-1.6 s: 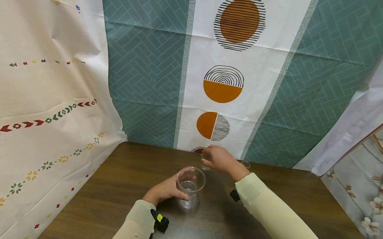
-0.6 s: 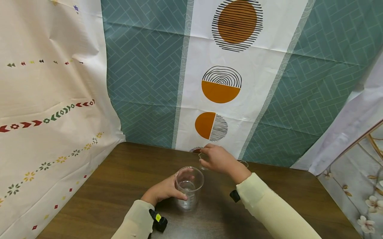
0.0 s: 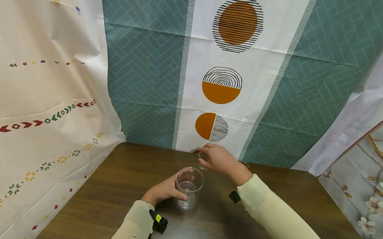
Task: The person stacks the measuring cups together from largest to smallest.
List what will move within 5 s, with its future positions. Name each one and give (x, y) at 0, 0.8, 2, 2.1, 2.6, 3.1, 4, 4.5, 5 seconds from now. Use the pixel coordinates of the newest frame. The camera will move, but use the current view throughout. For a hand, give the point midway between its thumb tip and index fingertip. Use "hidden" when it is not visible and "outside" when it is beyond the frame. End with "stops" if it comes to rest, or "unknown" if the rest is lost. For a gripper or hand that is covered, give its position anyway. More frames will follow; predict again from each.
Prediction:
small clear measuring cup: (203, 161) (200, 161) (196, 165) (195, 165) (192, 170) (190, 176) (189, 181) (188, 182) (188, 184)
right hand: (197, 157) (195, 157) (189, 161) (189, 162) (186, 166) (185, 172) (183, 179) (182, 181) (181, 184)

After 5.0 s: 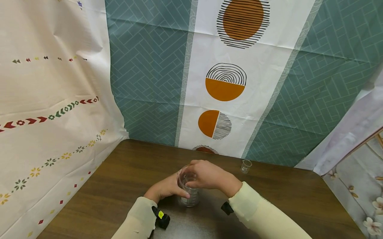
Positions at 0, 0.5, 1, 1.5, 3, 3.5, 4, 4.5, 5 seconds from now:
small clear measuring cup: (190, 182) (189, 184) (189, 186) (189, 187) (189, 189) stops

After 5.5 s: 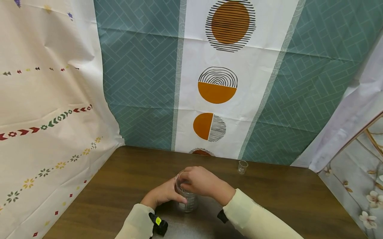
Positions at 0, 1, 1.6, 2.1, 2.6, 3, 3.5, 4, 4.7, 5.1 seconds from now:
right hand: (178, 185) (183, 176) (186, 172) (191, 167) (192, 167) (195, 166) (199, 164) (203, 163) (207, 162) (209, 161)

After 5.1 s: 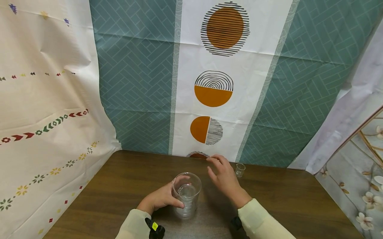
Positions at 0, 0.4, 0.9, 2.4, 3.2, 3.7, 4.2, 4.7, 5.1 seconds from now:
right hand: (206, 164) (207, 164) (210, 162) (219, 160) (222, 161) (223, 161) (226, 162) (230, 164) (231, 165)

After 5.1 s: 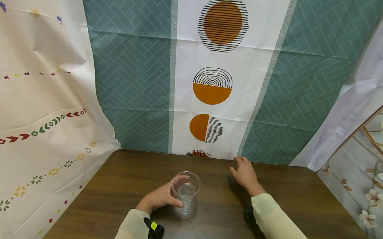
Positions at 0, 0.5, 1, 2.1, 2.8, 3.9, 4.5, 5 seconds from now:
right hand: (231, 163) (232, 165) (234, 164) (236, 163) (234, 164) (231, 164) (227, 165) (226, 170)

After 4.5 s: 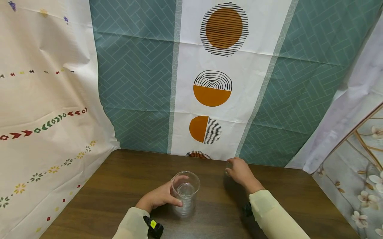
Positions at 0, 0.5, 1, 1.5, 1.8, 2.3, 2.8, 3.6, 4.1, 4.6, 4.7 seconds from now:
smallest clear measuring cup: (229, 171) (228, 172) (226, 173) (222, 174) (220, 173) (219, 173) (216, 172) (210, 172) (205, 171) (200, 170) (199, 170)
right hand: (225, 166) (224, 170) (221, 172) (217, 173) (215, 172) (213, 171) (211, 171) (205, 171) (199, 170) (193, 169) (191, 170)

